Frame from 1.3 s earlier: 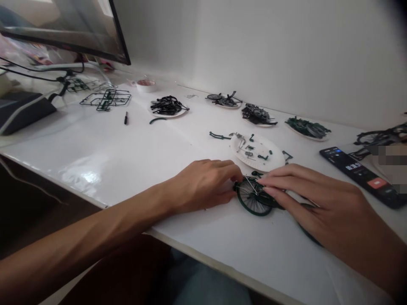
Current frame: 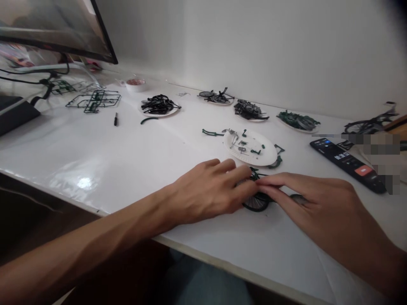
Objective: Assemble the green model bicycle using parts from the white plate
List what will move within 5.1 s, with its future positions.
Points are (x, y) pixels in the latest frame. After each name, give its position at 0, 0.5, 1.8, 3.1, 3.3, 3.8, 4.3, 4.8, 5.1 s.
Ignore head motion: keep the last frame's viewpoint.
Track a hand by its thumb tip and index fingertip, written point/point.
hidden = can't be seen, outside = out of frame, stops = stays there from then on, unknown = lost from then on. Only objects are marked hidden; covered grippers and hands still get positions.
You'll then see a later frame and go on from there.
green model bicycle frame with rear wheel: (256, 191) (268, 195) (308, 150) (316, 152) (314, 151) (304, 159) (309, 170) stops
left hand: (245, 197)/(245, 188) (264, 225)/(251, 185) (307, 183)/(312, 155) (307, 188)/(312, 174) (305, 192)/(316, 171) (289, 168)/(305, 166) (306, 175)/(312, 171) (311, 169)/(311, 160) (317, 175)/(298, 166)
right hand: (266, 187)/(261, 188) (279, 195)/(276, 197) (314, 170)/(317, 173) (324, 174)/(330, 180) (322, 172)/(324, 180) (322, 172)/(326, 180) (333, 173)/(336, 185) (327, 167)/(327, 176) (323, 175)/(334, 181)

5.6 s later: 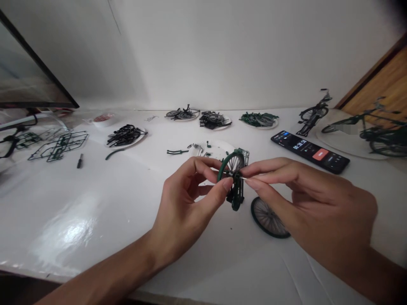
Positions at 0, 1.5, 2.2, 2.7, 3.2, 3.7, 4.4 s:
green model bicycle frame with rear wheel: (234, 176) (237, 172) (231, 186) (229, 193) (227, 194) (229, 189) (227, 191)
left hand: (230, 181)/(217, 186) (230, 175)/(216, 159) (226, 194)/(228, 193) (216, 183)/(223, 176) (215, 176)/(211, 183) (211, 174)/(211, 171) (215, 180)/(219, 182)
right hand: (249, 183)/(255, 188) (253, 174)/(237, 161) (232, 177)/(232, 197) (232, 182)/(231, 203) (233, 184)/(232, 206) (236, 179)/(231, 199) (232, 189)/(237, 212)

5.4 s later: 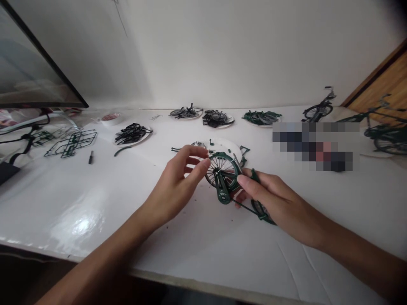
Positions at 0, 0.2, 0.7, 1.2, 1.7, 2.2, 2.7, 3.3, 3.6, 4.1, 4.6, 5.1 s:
green model bicycle frame with rear wheel: (228, 178) (230, 177) (232, 179) (230, 174) (246, 186) (248, 177) (244, 176) (236, 183) (238, 185) (235, 187) stops
left hand: (210, 160)/(211, 157) (215, 171)/(214, 160) (220, 172)/(216, 158) (230, 183)/(221, 157) (237, 198)/(240, 178) (226, 184)/(210, 183) (224, 175)/(217, 182) (227, 184)/(226, 183) (227, 186)/(225, 188) (226, 182)/(224, 188) (225, 186)/(225, 192) (224, 179)/(222, 181)
right hand: (238, 177)/(231, 193) (239, 173)/(228, 166) (239, 173)/(231, 152) (243, 184)/(238, 160) (234, 195)/(231, 170) (238, 181)/(240, 150) (232, 183)/(231, 151) (225, 187)/(216, 156) (225, 187)/(216, 156) (223, 191)/(215, 158) stops

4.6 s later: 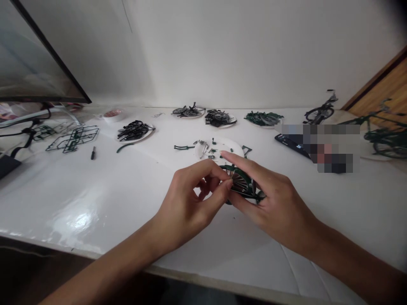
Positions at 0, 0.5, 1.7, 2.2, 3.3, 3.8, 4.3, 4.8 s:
green model bicycle frame with rear wheel: (241, 185) (238, 186) (236, 195) (236, 195) (243, 181) (234, 183) (233, 174) (248, 174)
left hand: (230, 183)/(230, 190) (229, 176)/(227, 178) (225, 182)/(222, 186) (224, 182)/(221, 186) (234, 203)/(230, 176) (227, 194)/(230, 181) (220, 186)/(220, 174) (226, 198)/(234, 188)
right hand: (227, 187)/(221, 153) (228, 190)/(221, 154) (227, 195)/(220, 165) (225, 195)/(220, 169) (241, 190)/(239, 173) (243, 187)/(244, 178) (255, 182)/(260, 187) (250, 179)/(234, 182)

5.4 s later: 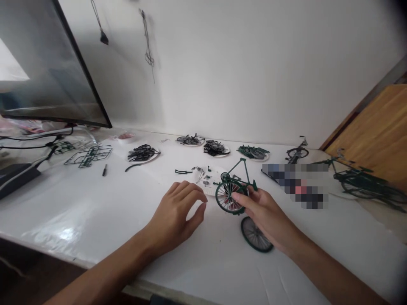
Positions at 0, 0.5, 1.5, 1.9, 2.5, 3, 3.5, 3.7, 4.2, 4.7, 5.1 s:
green model bicycle frame with rear wheel: (235, 189) (236, 184) (229, 191) (229, 193) (229, 199) (229, 198) (227, 201) (228, 199) (259, 166) (246, 170) (235, 186)
left hand: (202, 205)/(206, 205) (222, 172)/(224, 165) (218, 185)/(226, 176) (215, 189)/(228, 184) (219, 183)/(226, 188) (219, 182)/(227, 189) (220, 186)/(220, 195) (219, 188)/(220, 195) (194, 168)/(196, 168) (220, 185)/(223, 184) (210, 178)/(216, 177)
right hand: (232, 190)/(230, 191) (234, 188)/(230, 186) (227, 195)/(224, 196) (226, 198)/(225, 201) (227, 203)/(222, 202) (229, 204)/(223, 201) (227, 208)/(225, 210) (228, 210)/(228, 213) (254, 171)/(255, 173) (241, 175)/(245, 176) (236, 184)/(230, 182)

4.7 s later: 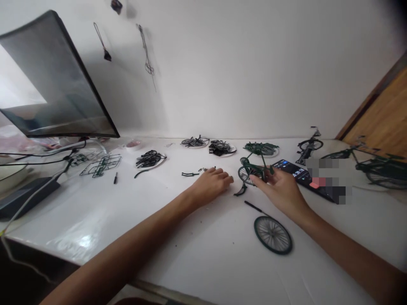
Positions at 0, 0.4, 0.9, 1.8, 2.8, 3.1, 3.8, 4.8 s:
green model bicycle frame with rear wheel: (254, 168) (243, 186) (242, 193) (237, 244) (242, 188) (244, 184) (249, 176) (252, 177)
tiny metal pin: hidden hidden hidden hidden (214, 181) (225, 186) (240, 194) (242, 197)
left hand: (229, 185)/(231, 184) (217, 179)/(224, 177) (214, 180)/(219, 178) (211, 178)/(215, 177) (213, 172)/(213, 174) (224, 180)/(223, 183) (242, 194)/(239, 194) (240, 197)/(239, 199)
right hand: (250, 174)/(254, 174) (244, 183)/(239, 182) (242, 193)/(238, 192) (239, 251)/(232, 238) (241, 190)/(240, 186) (245, 186)/(242, 180) (252, 178)/(251, 180) (254, 180)/(253, 180)

